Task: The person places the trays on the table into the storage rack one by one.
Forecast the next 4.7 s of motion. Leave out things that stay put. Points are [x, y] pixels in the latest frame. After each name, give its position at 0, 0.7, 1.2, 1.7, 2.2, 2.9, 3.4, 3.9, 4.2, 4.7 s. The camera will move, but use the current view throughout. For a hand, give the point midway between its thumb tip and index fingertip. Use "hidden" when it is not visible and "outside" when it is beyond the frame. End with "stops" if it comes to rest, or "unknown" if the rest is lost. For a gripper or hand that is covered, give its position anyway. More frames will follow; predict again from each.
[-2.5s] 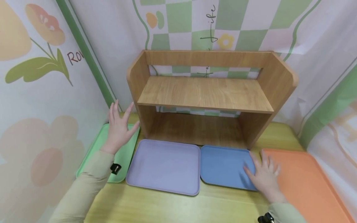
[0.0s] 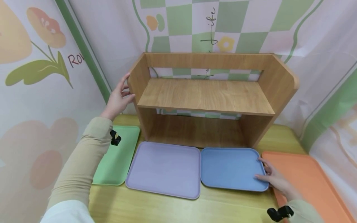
blue tray: [233, 168] [234, 167] [235, 167] [226, 156] [216, 144] [211, 117] [206, 110] [196, 105] [190, 102] [184, 100]
right hand: [262, 165] [270, 163] [272, 163] unknown

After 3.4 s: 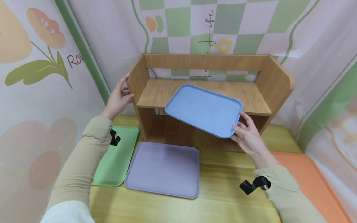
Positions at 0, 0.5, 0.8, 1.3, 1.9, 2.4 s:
blue tray: [204, 110] [194, 105] [189, 102] [183, 100] [180, 100] [174, 98]
right hand: [242, 118] [228, 113] [219, 113] [205, 113] [221, 106] [207, 108]

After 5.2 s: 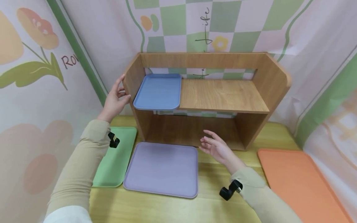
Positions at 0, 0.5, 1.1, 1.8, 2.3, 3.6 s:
right hand: [211, 134] [245, 148] [279, 162] [309, 178] [318, 178] [313, 190]

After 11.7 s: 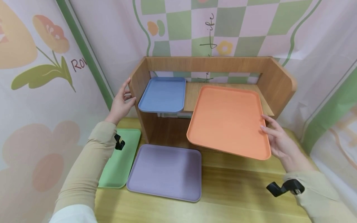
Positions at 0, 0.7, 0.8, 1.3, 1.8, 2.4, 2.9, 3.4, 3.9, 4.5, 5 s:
orange tray: [229, 120] [225, 110] [226, 110] [225, 110] [225, 110] [227, 107] [229, 102] stops
right hand: [270, 121] [263, 111] [265, 111] [273, 127] [269, 131] [270, 127] [272, 120] [272, 121] [273, 129] [249, 148] [223, 163]

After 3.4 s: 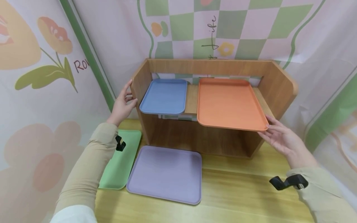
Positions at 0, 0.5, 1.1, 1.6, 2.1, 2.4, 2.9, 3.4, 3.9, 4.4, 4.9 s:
purple tray: [166, 174] [166, 174] [166, 174] [166, 174] [166, 174] [166, 174] [166, 174] [168, 174] [170, 174] [175, 176] [181, 175]
right hand: [273, 122] [274, 130] [251, 149] [224, 164] [210, 170] [206, 171] [206, 172] [207, 171] [205, 170] [212, 170] [218, 170]

